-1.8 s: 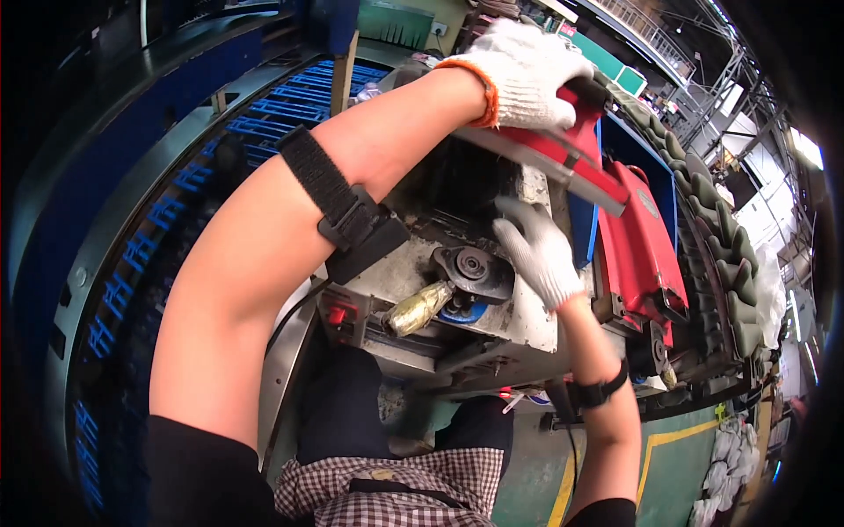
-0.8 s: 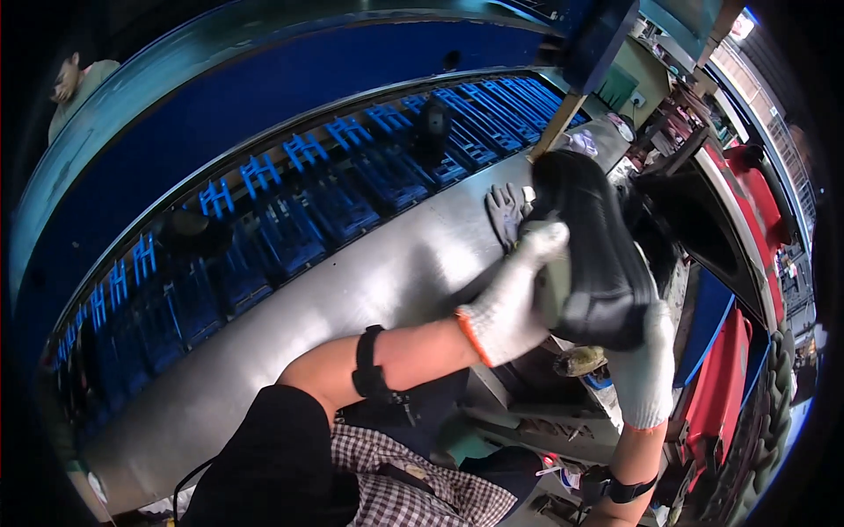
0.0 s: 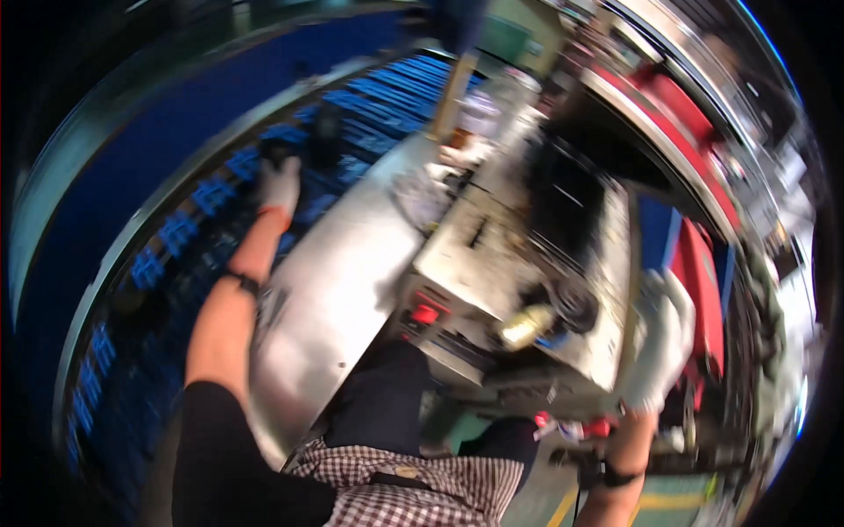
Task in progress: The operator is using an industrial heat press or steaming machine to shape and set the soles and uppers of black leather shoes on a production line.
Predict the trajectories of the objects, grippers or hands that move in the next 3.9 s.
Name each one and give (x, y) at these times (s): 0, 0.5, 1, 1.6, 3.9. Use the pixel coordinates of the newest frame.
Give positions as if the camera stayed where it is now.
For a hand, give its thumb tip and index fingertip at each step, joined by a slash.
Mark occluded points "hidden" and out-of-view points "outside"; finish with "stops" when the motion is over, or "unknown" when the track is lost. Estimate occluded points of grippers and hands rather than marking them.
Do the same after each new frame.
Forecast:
black leather shoe on last: (277, 155) (339, 188) stops
left hand: (297, 159)/(268, 157) outside/(558, 520) outside (551, 526)/outside (142, 265)/(149, 266)
right hand: (666, 299)/(666, 273) (606, 237)/(601, 221) (583, 259)/(577, 244) (596, 258)/(594, 241) (489, 322)/(486, 300)

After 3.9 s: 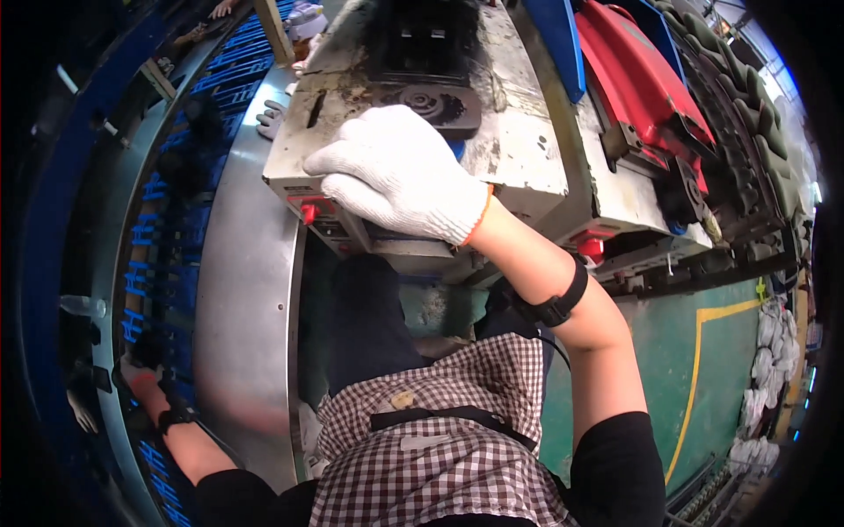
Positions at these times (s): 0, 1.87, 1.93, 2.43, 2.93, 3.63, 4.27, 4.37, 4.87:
red press lid with black handle: outside outside outside outside (430, 26) stops
red press lid with black handle: (640, 86) (640, 86) (640, 86) (640, 86) (640, 86) (640, 86) (649, 90) (655, 86) (723, 40)
locking lever with taped handle: (370, 164) (370, 164) (370, 164) (370, 164) (369, 166) (491, 153) stops
locking lever with taped handle: (712, 231) (712, 231) (712, 231) (712, 231) (712, 231) (712, 231) (692, 237) stops
black leather shoe on last: (145, 358) (426, 30) (432, 27) (405, 15) hidden hidden hidden hidden hidden
right hand: (336, 187)/(325, 168) (408, 28)/(440, 4) (394, 30)/(428, 4) (449, 50)/(456, 37) (382, 184)/(347, 176) (665, 185)/(665, 160) (695, 222)/(699, 208) (705, 186)/(705, 174) (623, 116)/(640, 88)

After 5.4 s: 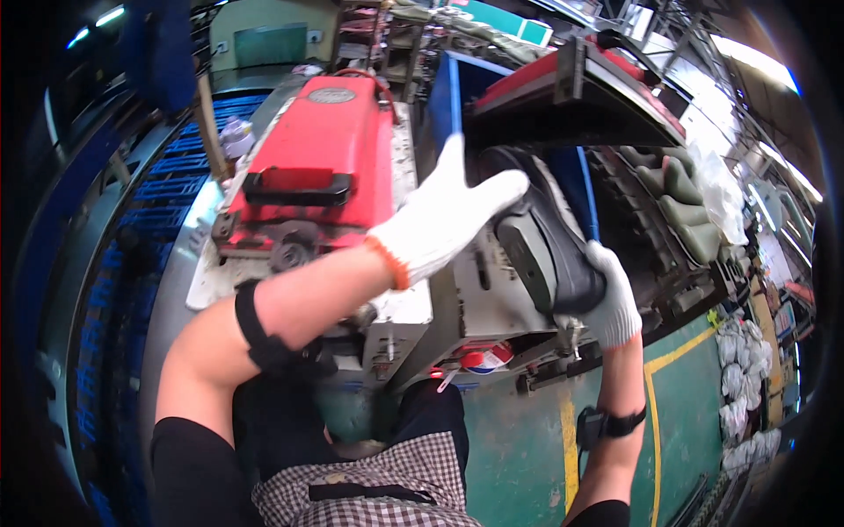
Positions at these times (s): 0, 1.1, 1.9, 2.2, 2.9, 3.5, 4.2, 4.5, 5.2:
red press lid with black handle: (580, 99) (580, 99) (580, 99) (580, 99) (580, 99) (580, 99) (598, 107) (578, 151) (536, 190)
locking lever with taped handle: (567, 336) (567, 336) (567, 336) (567, 336) (567, 336) (567, 336) (567, 336) (567, 336) (606, 310)
black leather shoe on last: (541, 237) (107, 285) (121, 270) stops
black leather shoe on last: hidden (79, 446) (79, 446) (86, 464) (162, 319) (547, 199) (528, 195) (547, 220) hidden
left hand: (524, 180)/(459, 145) (117, 272)/(117, 277) (84, 416)/(79, 452) (85, 450)/(94, 476) (155, 406)/(191, 325) (568, 124)/(585, 51) (590, 55)/(577, 53) (573, 144)/(558, 143) (518, 250)/(516, 238)
right hand: (591, 246)/(562, 234) (442, 286)/(441, 267) (459, 272)/(461, 253) (446, 275)/(447, 255) (280, 424)/(276, 313) (557, 200)/(566, 176) (522, 213)/(542, 182) (548, 285)/(554, 250) (619, 311)/(625, 294)

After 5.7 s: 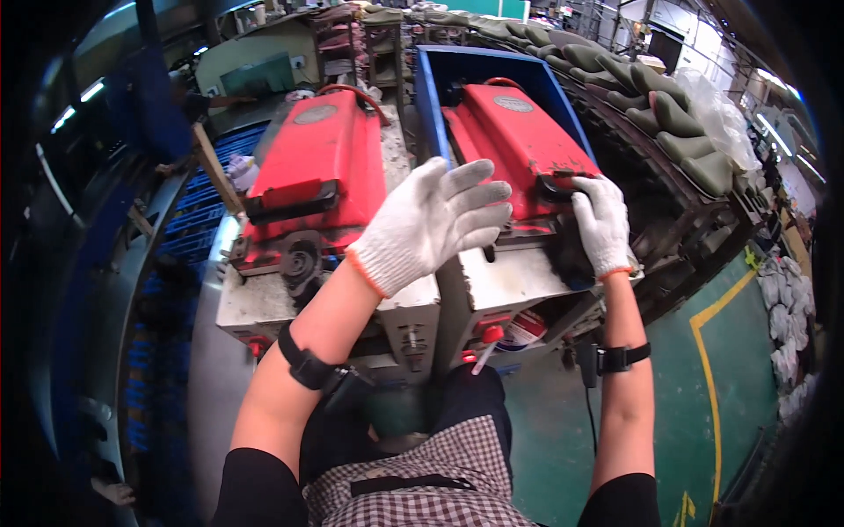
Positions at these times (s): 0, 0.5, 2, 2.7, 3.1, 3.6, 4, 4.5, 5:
locking lever with taped handle: (351, 291) (351, 291) (351, 291) (351, 291) (351, 291) (351, 291) (351, 291) (351, 291) (343, 320)
left hand: (444, 160)/(492, 170) (291, 211)/(293, 197) (334, 202)/(317, 198) (330, 206)/(322, 199) (336, 197)/(320, 200) (335, 196)/(323, 197) (335, 200)/(323, 195) (337, 202)/(326, 194) (343, 207)/(333, 199)

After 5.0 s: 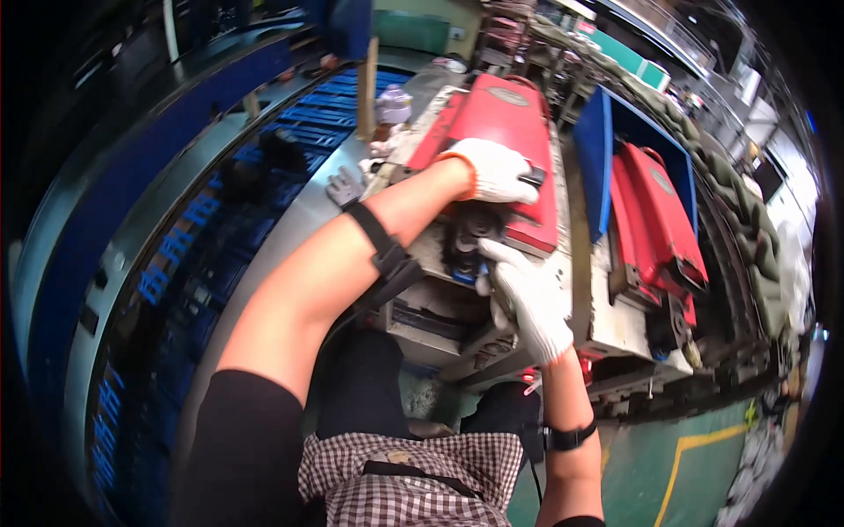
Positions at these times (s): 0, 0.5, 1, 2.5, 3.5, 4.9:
red press lid with black handle: (494, 152) (498, 148) (551, 102) (544, 75) stops
locking lever with taped handle: (501, 300) (418, 260) (433, 265) stops
black leather shoe on last: hidden hidden (489, 156) (208, 200) (219, 201) (219, 201)
black leather shoe on last: hidden hidden hidden (137, 332) (150, 324) (495, 159)
left hand: (532, 199)/(513, 185) (533, 190)/(521, 172) (556, 65)/(565, 34) (239, 183)/(241, 192) (110, 308)/(123, 343) (493, 33)/outside
right hand: (501, 268)/(484, 247) (409, 269)/(436, 227) (505, 181)/(521, 159) (592, 226)/(586, 198) (573, 242)/(568, 218) (497, 142)/(525, 124)

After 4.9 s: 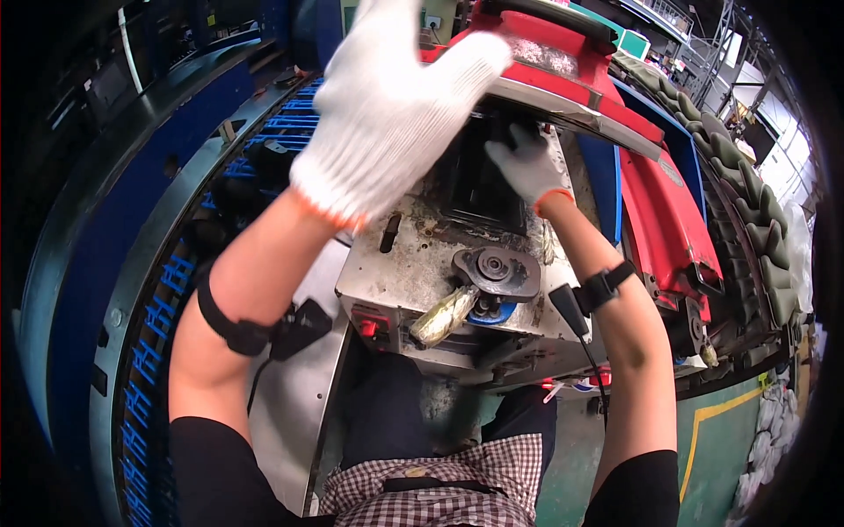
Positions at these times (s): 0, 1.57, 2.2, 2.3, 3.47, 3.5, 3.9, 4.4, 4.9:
red press lid with black handle: (547, 79) (494, 165) (481, 173) stops
red press lid with black handle: (666, 224) (666, 224) (666, 224) (666, 224) (735, 151) (738, 153) (670, 128) stops
locking lever with taped handle: (443, 316) (518, 329) (538, 318) stops
locking lever with taped handle: (708, 353) (708, 353) (698, 356) (693, 359) (685, 363) stops
black leather shoe on last: hidden hidden hidden hidden (672, 233) (682, 238) (669, 258) (260, 300) (189, 271)
left hand: (501, 46)/outside (538, 225)/(510, 207) (579, 200)/(576, 170) (612, 233)/(618, 203) (753, 146)/(753, 106) (750, 150)/(750, 106) (683, 339)/(653, 284) (249, 290)/(255, 288) (203, 239)/(207, 252)
right hand: (489, 147)/(516, 123) (546, 313)/(507, 311) (703, 335)/(704, 330) (694, 344)/(699, 336) (695, 227)/(687, 230) (706, 227)/(690, 237) (721, 318)/(691, 279) (648, 299)/(643, 272) (596, 297)/(596, 281)

